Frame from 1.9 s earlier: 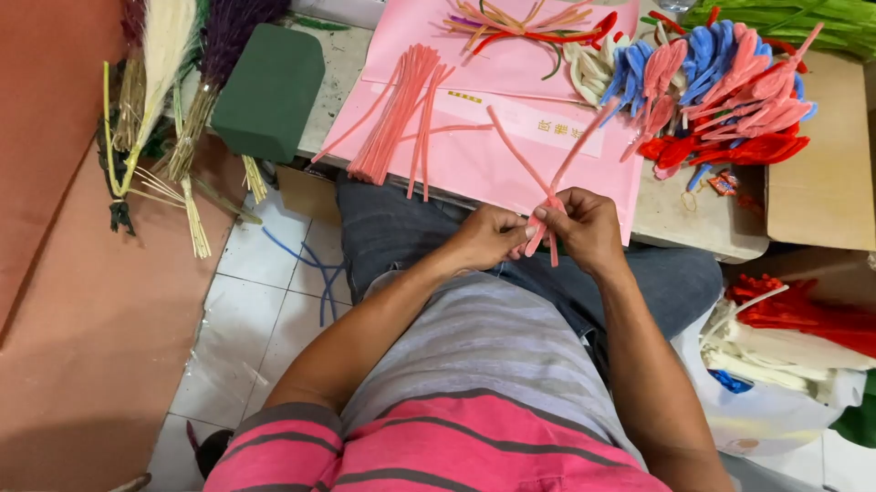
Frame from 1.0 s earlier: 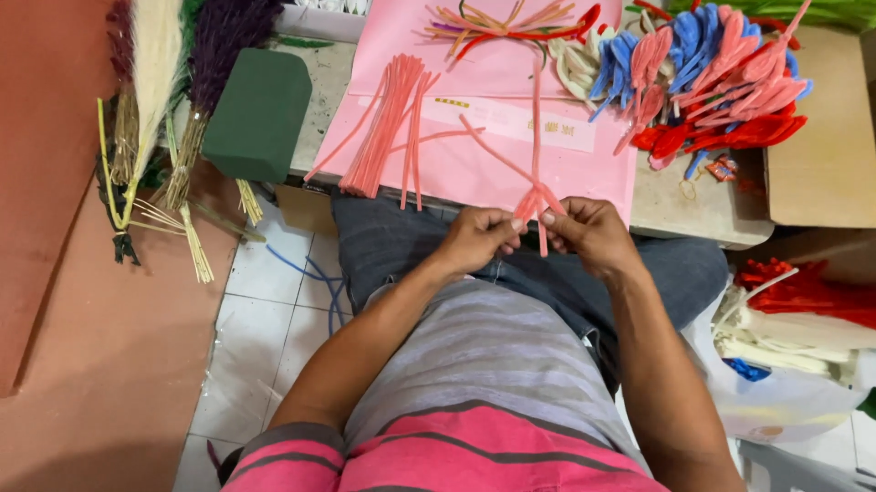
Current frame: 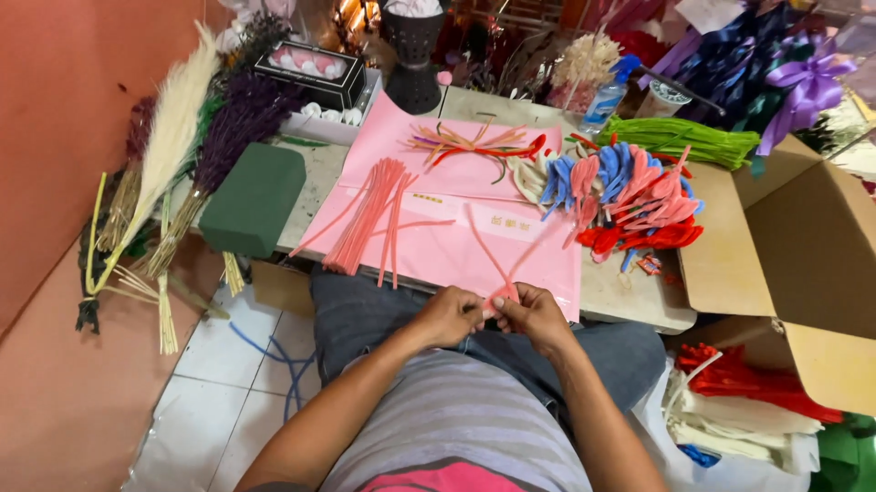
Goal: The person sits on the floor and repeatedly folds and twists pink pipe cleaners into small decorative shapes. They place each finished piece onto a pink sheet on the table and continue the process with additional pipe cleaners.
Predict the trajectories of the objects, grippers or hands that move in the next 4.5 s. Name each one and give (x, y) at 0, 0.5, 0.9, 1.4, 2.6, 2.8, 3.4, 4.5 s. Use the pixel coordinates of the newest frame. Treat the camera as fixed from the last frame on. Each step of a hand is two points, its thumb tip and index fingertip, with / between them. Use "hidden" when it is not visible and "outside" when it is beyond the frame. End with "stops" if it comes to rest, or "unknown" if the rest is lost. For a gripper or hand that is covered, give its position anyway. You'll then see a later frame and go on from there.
pink pipe cleaner petal: (498, 297) (504, 309) (501, 317) (494, 283) (493, 267) (497, 270) (501, 301) (502, 274)
left hand: (486, 313)/(491, 320) (498, 328)/(497, 334) (487, 331)/(486, 338) (485, 299)/(483, 316) (492, 285)/(492, 290) (498, 290)/(498, 290) (484, 306)/(492, 311) (490, 289)/(495, 293)
right hand: (495, 300)/(499, 303) (512, 284)/(511, 300) (509, 294)/(513, 305) (499, 297)/(500, 299) (488, 292)/(494, 292) (489, 291)/(494, 291) (507, 290)/(505, 283) (523, 272)/(518, 264)

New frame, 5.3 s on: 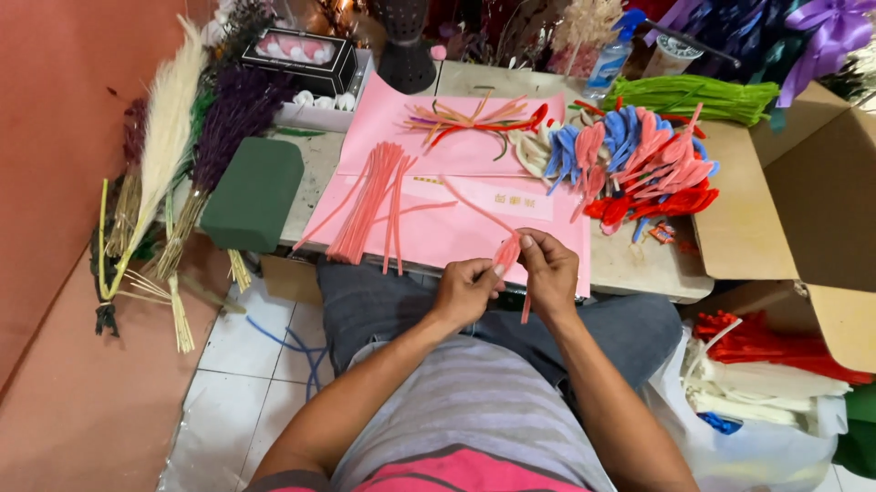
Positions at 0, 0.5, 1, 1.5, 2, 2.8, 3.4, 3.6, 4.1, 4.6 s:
pink pipe cleaner petal: (508, 254) (516, 234) (512, 227) (506, 222) (508, 225) (504, 251) (504, 254) (509, 244) (500, 247) (503, 249)
left hand: (500, 269)/(507, 276) (509, 249)/(515, 254) (507, 243)/(511, 245) (506, 237)/(511, 241) (516, 238)/(517, 248) (500, 224)/(499, 241) (503, 224)/(506, 241) (526, 259)/(515, 271) (515, 255)/(498, 278) (500, 227)/(503, 240)
right hand: (527, 237)/(519, 231) (527, 244)/(527, 232) (519, 249)/(523, 242) (507, 254)/(512, 250) (513, 257)/(504, 259) (510, 274)/(505, 291) (512, 274)/(504, 290) (516, 269)/(508, 283) (504, 269)/(498, 287) (509, 272)/(500, 286)

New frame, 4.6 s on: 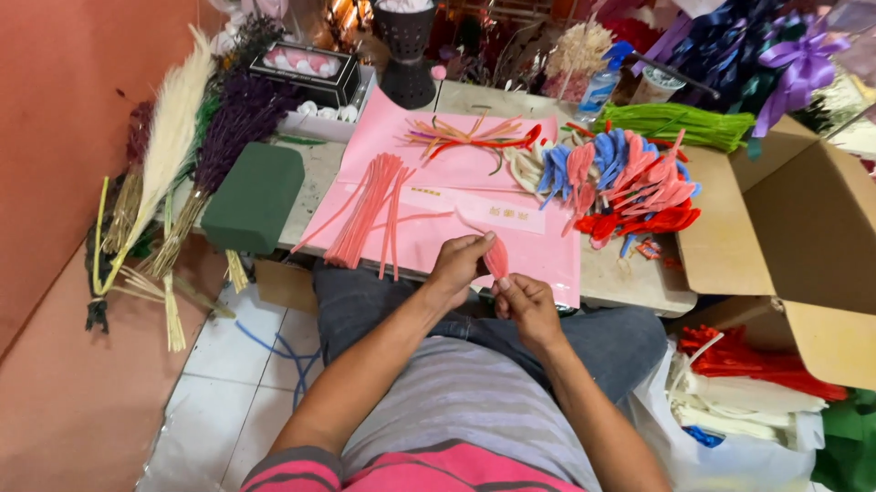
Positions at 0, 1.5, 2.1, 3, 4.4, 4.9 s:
pink pipe cleaner petal: (495, 257) (509, 255) (514, 253) (504, 251) (504, 255) (493, 256)
left hand: (493, 236)/(496, 249) (507, 265)/(506, 251) (512, 266)/(510, 250) (504, 262)/(499, 253) (518, 271)/(510, 290) (504, 257)/(503, 278)
right hand: (502, 278)/(492, 292) (512, 273)/(502, 287) (517, 272)/(511, 290) (490, 270)/(491, 293) (509, 277)/(501, 291) (499, 281)/(500, 297)

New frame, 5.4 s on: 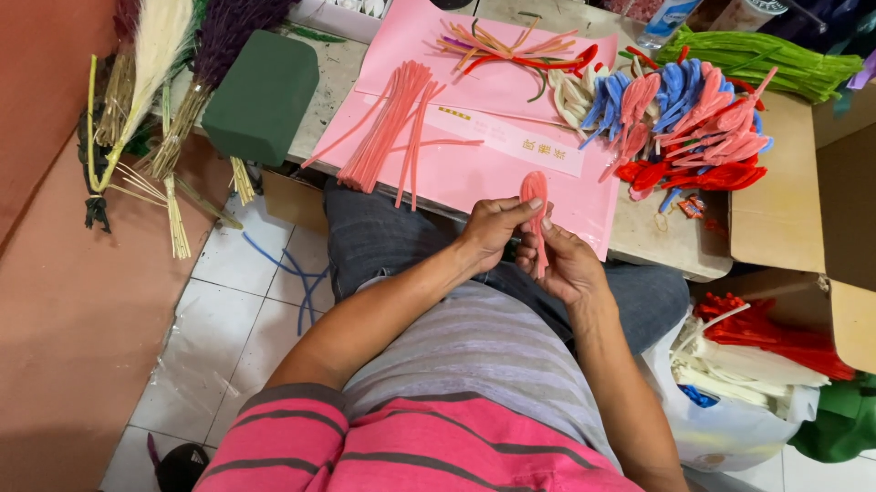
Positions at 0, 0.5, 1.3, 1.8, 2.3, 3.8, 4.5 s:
pink pipe cleaner petal: (534, 195) (530, 205) (531, 206) (530, 213) (530, 231) (547, 226) (543, 213)
left hand: (543, 195)/(531, 220) (537, 174)/(533, 191) (536, 199)/(531, 190) (529, 204)/(529, 198) (532, 217)/(537, 214) (541, 240)/(541, 243) (541, 227)/(536, 236)
right hand: (542, 220)/(526, 228) (537, 232)/(529, 243) (538, 233)/(523, 242) (535, 236)/(523, 243) (543, 219)/(539, 219) (551, 213)/(556, 216) (547, 211)/(544, 207)

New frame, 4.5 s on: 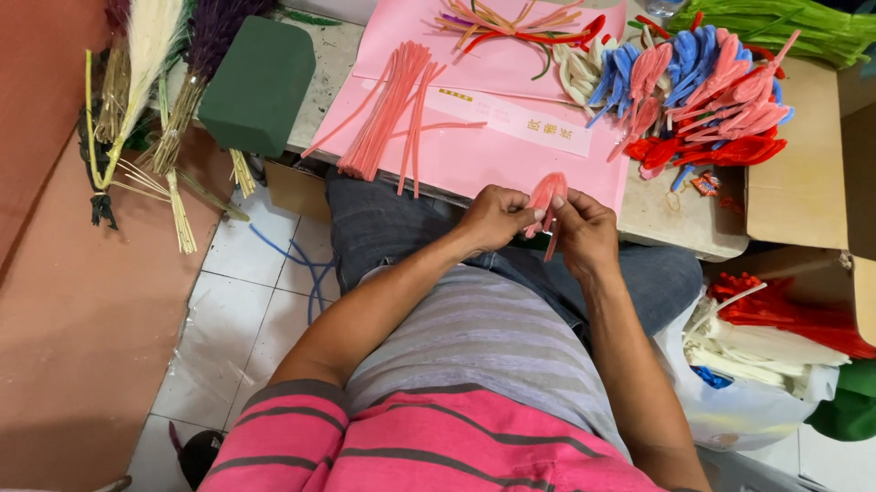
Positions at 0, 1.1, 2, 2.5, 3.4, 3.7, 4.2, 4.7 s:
pink pipe cleaner petal: (547, 198) (539, 197) (537, 171) (536, 170) (550, 174) (557, 172) (552, 168) (538, 167)
left hand: (546, 214)/(541, 223) (540, 218)/(530, 227) (548, 188)/(534, 203) (551, 186)/(541, 200) (541, 191)/(542, 189) (545, 193)/(545, 192) (554, 211)/(558, 201) (547, 192)/(543, 204)
right hand: (552, 196)/(549, 192) (541, 200)/(544, 198) (549, 196)/(550, 192) (534, 199)/(533, 200) (544, 198)/(545, 201) (547, 197)/(549, 198) (547, 194)/(547, 194) (535, 198)/(535, 196)

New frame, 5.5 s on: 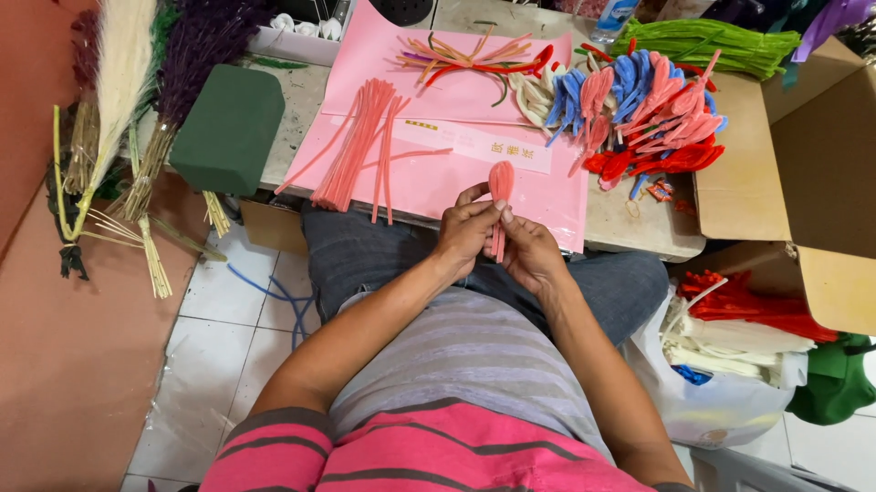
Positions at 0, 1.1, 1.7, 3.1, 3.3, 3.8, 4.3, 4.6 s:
pink pipe cleaner petal: (501, 184) (497, 206) (503, 209) (502, 201) stops
left hand: (507, 201)/(509, 203) (496, 179)/(494, 196) (502, 183)/(504, 199) (518, 210)/(511, 190) (517, 211)/(510, 190) (521, 220)/(516, 199) (521, 214)/(517, 199) (521, 213)/(514, 199)
right hand: (501, 208)/(490, 221) (500, 229)/(491, 241) (503, 232)/(491, 243) (507, 229)/(498, 240) stops

